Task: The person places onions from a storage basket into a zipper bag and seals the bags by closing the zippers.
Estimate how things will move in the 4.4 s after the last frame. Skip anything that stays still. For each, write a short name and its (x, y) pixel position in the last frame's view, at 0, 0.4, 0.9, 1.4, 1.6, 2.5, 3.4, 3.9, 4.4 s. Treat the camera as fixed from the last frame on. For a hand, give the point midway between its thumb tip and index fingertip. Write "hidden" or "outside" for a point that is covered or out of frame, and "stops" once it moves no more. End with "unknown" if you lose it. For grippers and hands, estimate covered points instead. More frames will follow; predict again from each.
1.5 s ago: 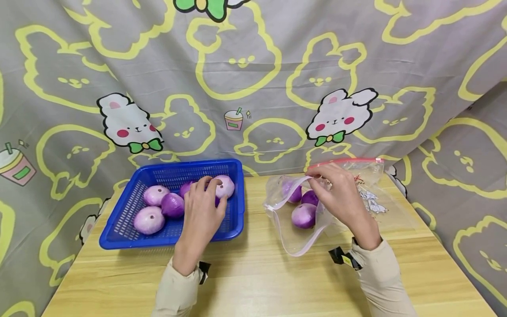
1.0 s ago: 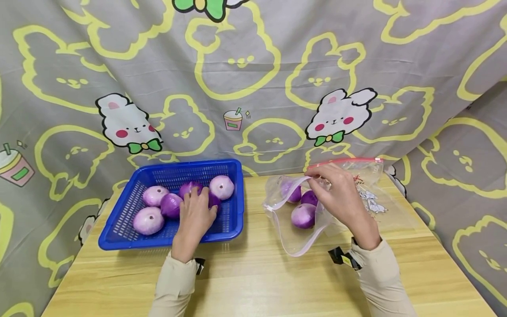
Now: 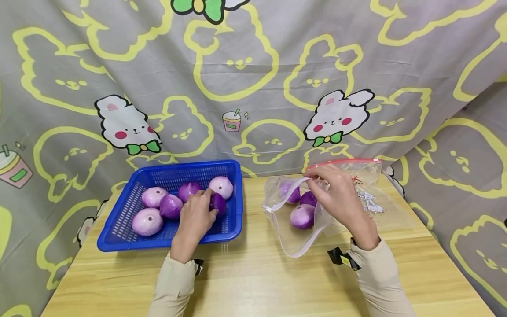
dark purple onion: (215, 204) (220, 195) (231, 193) (242, 198) (249, 202) (296, 233) (285, 225) (281, 216) (282, 211)
left hand: (214, 203) (219, 196) (232, 197) (244, 205) (251, 210) (299, 241) (281, 247) (284, 240) (284, 241)
right hand: (309, 179) (308, 179) (308, 179) (308, 179) (308, 180) (305, 182) (300, 186) stops

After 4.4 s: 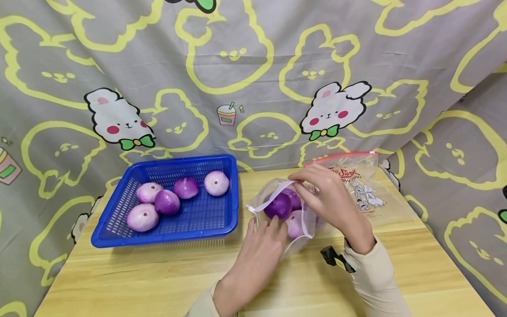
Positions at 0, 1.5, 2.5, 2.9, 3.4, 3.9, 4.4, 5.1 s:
clear zipper bag with pale pink zip: (285, 210) (274, 220) (285, 212) (279, 204) (273, 203) (273, 202) (275, 202) (277, 200)
dark purple onion: (278, 205) (273, 205) (273, 201) (267, 197) stops
pale purple onion: (143, 217) (143, 217) (143, 215) (148, 220) (150, 220) (147, 211) (164, 200) (226, 208)
left hand: (280, 234) (180, 210) (146, 215) (145, 217) (148, 215) (148, 205) (166, 199) (231, 212)
right hand: (293, 182) (284, 193) (293, 180) (286, 180) (283, 178) (287, 186) (290, 184) (292, 183)

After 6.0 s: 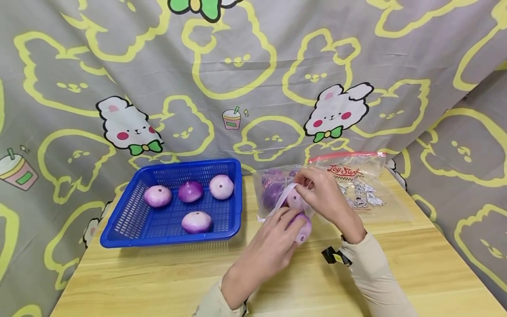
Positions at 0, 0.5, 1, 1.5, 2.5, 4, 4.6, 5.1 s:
clear zipper bag with pale pink zip: (281, 195) (281, 198) (283, 202) (283, 202) (284, 206) (284, 206) (284, 206) hidden
pale purple onion: (297, 227) (291, 218) (284, 217) stops
left hand: (304, 231) (294, 227) (294, 242) (293, 245) (253, 211) (211, 206) (204, 217) (199, 219)

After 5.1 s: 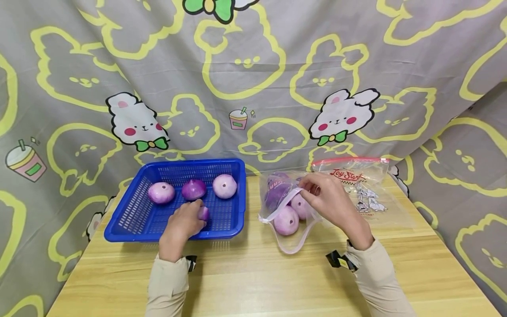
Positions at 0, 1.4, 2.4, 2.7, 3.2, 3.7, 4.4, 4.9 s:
purple and white onion: (199, 214) (223, 209) (253, 221) (265, 225) (293, 232) (297, 222) (291, 211) (296, 205)
left hand: (202, 216) (229, 213) (259, 224) (272, 228) (294, 239) (301, 231) (302, 231) (298, 226)

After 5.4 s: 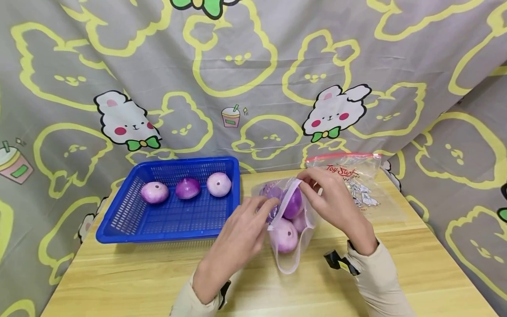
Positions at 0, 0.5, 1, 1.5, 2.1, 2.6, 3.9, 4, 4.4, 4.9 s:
clear zipper bag with pale pink zip: (285, 218) (291, 226) (297, 215) (286, 212) (281, 212) (280, 211) (265, 223) (266, 223) (261, 225) (262, 224)
pale purple onion: (284, 235) (285, 250) (295, 234) (296, 234) hidden hidden hidden hidden hidden hidden
purple and white onion: (291, 203) (293, 209) (294, 200) (292, 202) (286, 217) hidden hidden hidden hidden hidden
left hand: (272, 214) (272, 227) (258, 213) (237, 197) (226, 200) (239, 213) (241, 218) (240, 218) stops
right hand: (301, 184) (306, 183) (314, 206) (334, 208) (340, 184) (242, 212) (246, 210) (247, 209) (249, 206) (253, 201)

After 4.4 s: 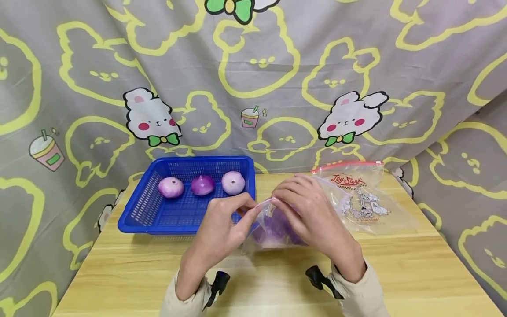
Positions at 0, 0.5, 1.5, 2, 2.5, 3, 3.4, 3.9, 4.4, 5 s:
clear zipper bag with pale pink zip: (284, 220) (284, 220) (287, 223) (287, 223) (288, 222) (288, 222) (290, 223) (292, 223) (293, 222) (302, 223)
right hand: (272, 202) (276, 198) (288, 195) (291, 193) (296, 188) (298, 188) (306, 189) (313, 188) (321, 185) (336, 183)

